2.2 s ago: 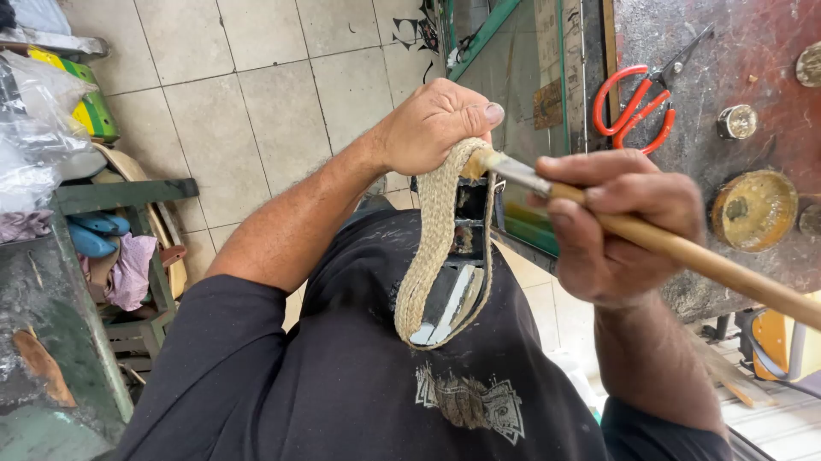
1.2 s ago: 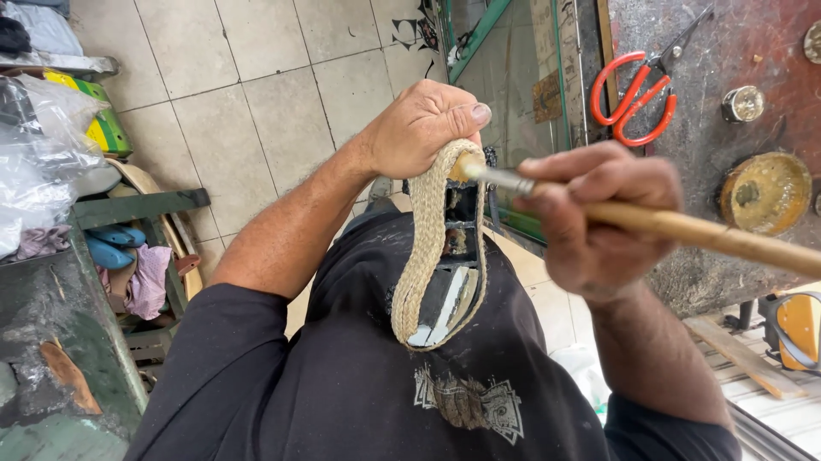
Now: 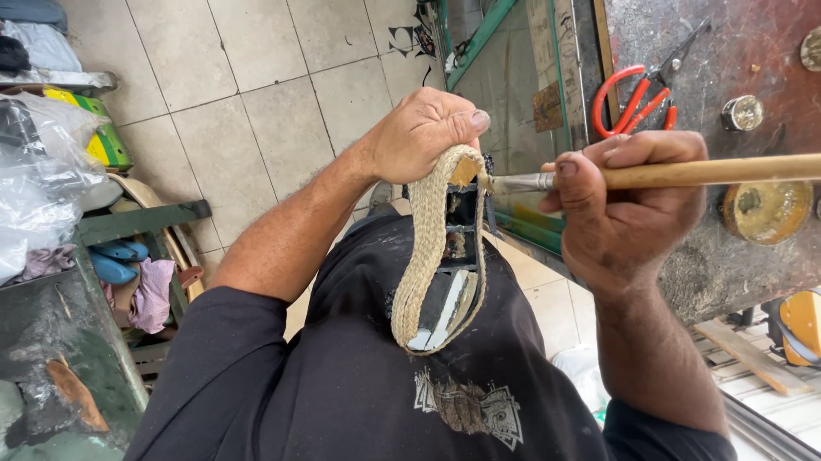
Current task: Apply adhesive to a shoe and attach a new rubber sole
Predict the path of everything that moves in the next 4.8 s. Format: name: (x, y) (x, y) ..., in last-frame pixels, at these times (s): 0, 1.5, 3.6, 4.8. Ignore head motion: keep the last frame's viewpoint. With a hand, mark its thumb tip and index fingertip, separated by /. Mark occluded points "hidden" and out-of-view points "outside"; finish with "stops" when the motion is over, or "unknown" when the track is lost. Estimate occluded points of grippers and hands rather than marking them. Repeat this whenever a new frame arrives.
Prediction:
woven jute wedge sandal: (441, 247) (433, 206) outside outside
long wooden glue brush: (661, 175) (699, 237) (716, 66) (716, 66)
left hand: (487, 116)/(465, 160) (488, 100)/(487, 108) outside unknown
right hand: (575, 150)/(619, 158) (511, 237)/(533, 264) outside outside

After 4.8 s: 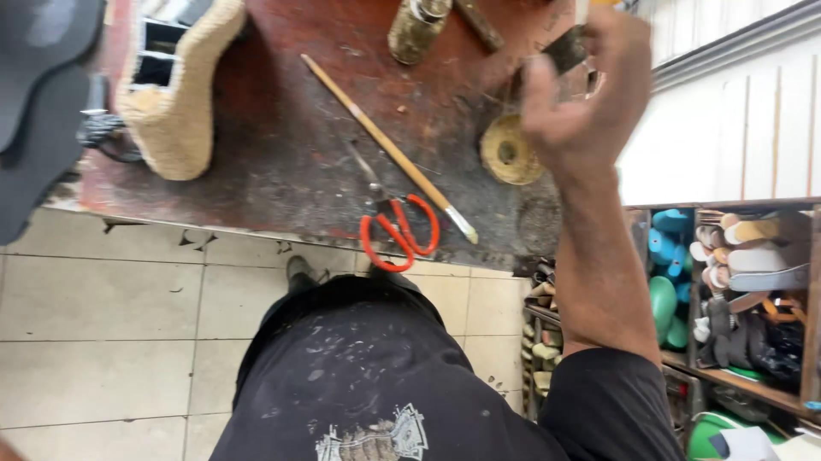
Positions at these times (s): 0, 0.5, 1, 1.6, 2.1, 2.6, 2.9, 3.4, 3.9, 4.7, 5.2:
woven jute wedge sandal: hidden hidden (399, 434) outside outside (388, 450) (407, 425) (425, 400) (423, 402) (419, 397) (408, 443)
glue squeeze bottle with nozzle: (564, 54) (565, 41) (547, 150) (341, 375) (327, 396) (368, 369) (383, 348) (405, 322) (403, 329) (431, 294) hidden
right hand: (548, 53)/(580, 24) (547, 68)/(573, 38) (542, 202)/(536, 164) (350, 413)/(302, 448) (345, 449)/outside (396, 414)/(341, 440) (414, 385)/(362, 408) (435, 352)/(388, 367) (433, 362)/(388, 373) (421, 372)/(401, 327) unknown

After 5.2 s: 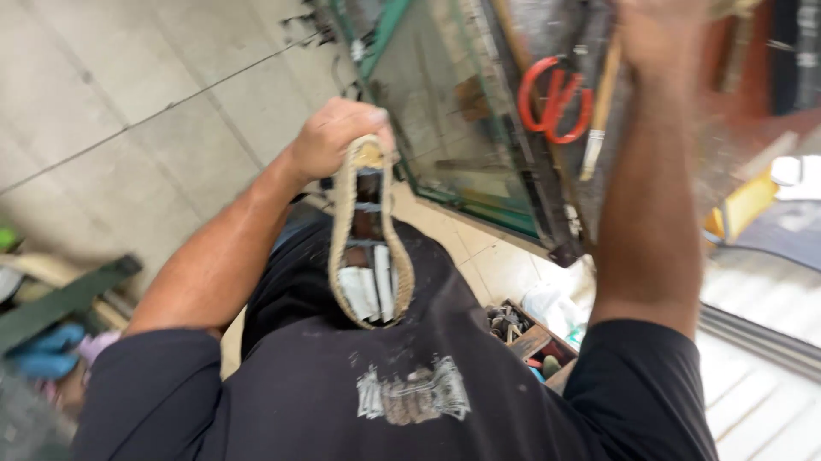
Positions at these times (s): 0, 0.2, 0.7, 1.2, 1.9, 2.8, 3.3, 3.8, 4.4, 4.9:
long wooden glue brush: (604, 90) (604, 90) (657, 121) (512, 239) (502, 263) (498, 244) (495, 264) (504, 251) (495, 223) (464, 215)
left hand: (385, 113)/(394, 152) (382, 113)/(390, 149) (397, 111)/(399, 151) (409, 113)/(400, 151) (402, 120)/(384, 157) (398, 123)/(379, 159) (394, 120)/(362, 152) (397, 119)/(372, 153) (390, 115)/(372, 153) (389, 117)/(357, 147)

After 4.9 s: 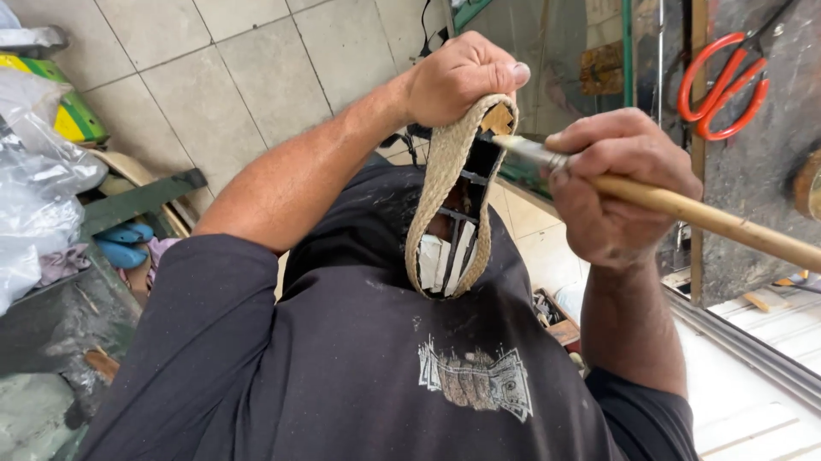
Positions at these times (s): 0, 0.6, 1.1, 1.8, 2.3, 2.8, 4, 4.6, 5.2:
woven jute wedge sandal: (457, 199) (446, 196) (435, 183) (421, 162) (398, 173) (437, 163) outside outside outside
long wooden glue brush: (667, 205) (630, 264) (608, 217) (513, 283) (540, 271) (726, 252) outside outside outside
left hand: (528, 75)/(480, 103) (517, 71)/(468, 101) (505, 55)/(456, 85) (486, 32)/(444, 60) (480, 48)/(442, 88) (523, 21)/(517, 63) outside outside outside
right hand: (557, 175)/(561, 199) (517, 214)/(516, 232) (512, 181)/(514, 193) (436, 224)/(439, 245) (474, 215)/(467, 245) (532, 183)/(525, 190) (749, 162)/(781, 179) (787, 75)/(811, 78) outside

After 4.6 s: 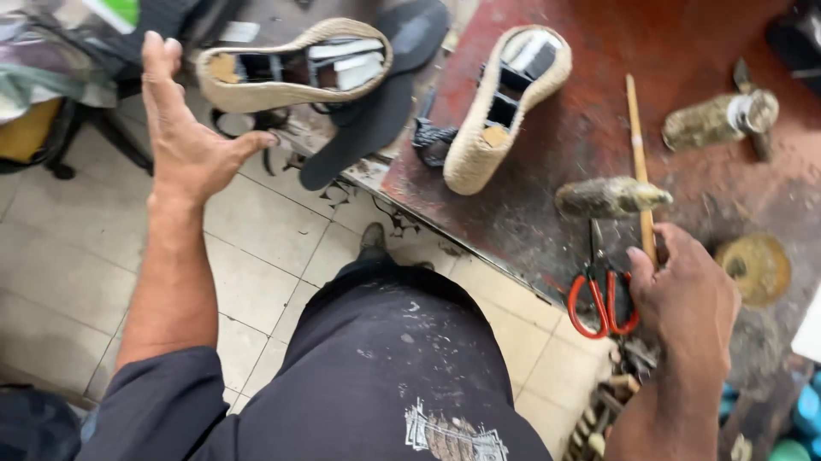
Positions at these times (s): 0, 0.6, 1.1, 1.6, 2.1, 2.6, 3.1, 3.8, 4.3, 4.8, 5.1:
woven jute wedge sandal: (504, 105) (504, 105) (507, 94) (524, 52) stops
woven jute wedge sandal: (295, 67) (295, 67) (304, 63) (268, 84) (638, 73) (591, 84) stops
long wooden glue brush: (640, 179) (650, 195) stops
glue squeeze bottle with nozzle: (611, 197) (611, 197) (611, 197) (611, 197) (656, 169) (677, 155) (632, 171) stops
black rubber sole: (359, 134) (359, 134) (359, 134) (359, 134) (359, 134) (359, 134) (361, 109) (328, 89) (353, 144) (271, 259) (253, 190)
left hand: (274, 142)/(148, 42) (350, 246)/(326, 219) (254, 85)/(226, 77) (232, 150)/(115, 46) (615, 130)/(622, 70) (569, 209)/(584, 171) (326, 187)/(323, 136) (288, 131)/(298, 112) (305, 212)/(315, 189) (261, 261)/(262, 234) (200, 238)/(166, 173)
right hand: (636, 255)/(655, 234) (500, 334)/(513, 316) (445, 145)/(546, 94) (494, 166)/(587, 152) (615, 180)/(724, 168) (634, 161)/(732, 147) (620, 245)/(661, 240) (333, 253)/(346, 232) (328, 216)/(351, 177) (299, 305)/(299, 260) (273, 243)/(284, 180)

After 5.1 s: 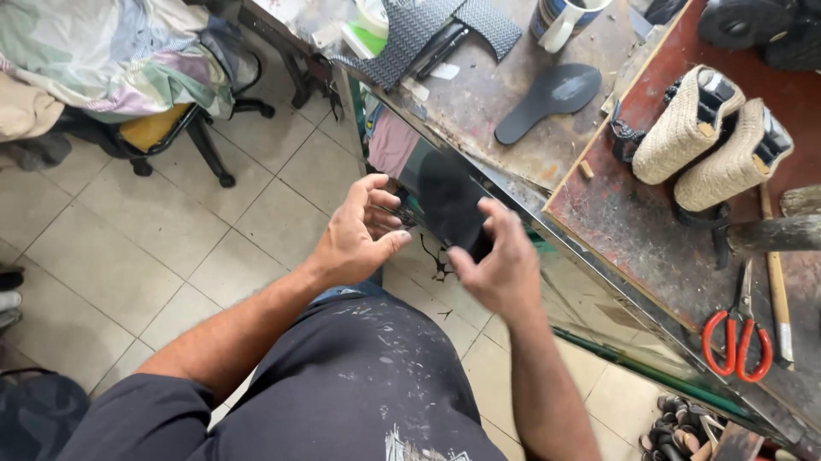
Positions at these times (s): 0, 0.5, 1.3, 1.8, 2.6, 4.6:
black rubber sole: (452, 205) (492, 123) (499, 129) stops
dark oval rubber half sole: hidden outside outside outside outside (384, 66)
left hand: (406, 238)/(386, 180) (290, 20)/outside outside outside outside outside
right hand: (453, 253)/(484, 200) (479, 154)/(510, 128) (398, 48)/(423, 28) outside outside (342, 6)/(391, 13)

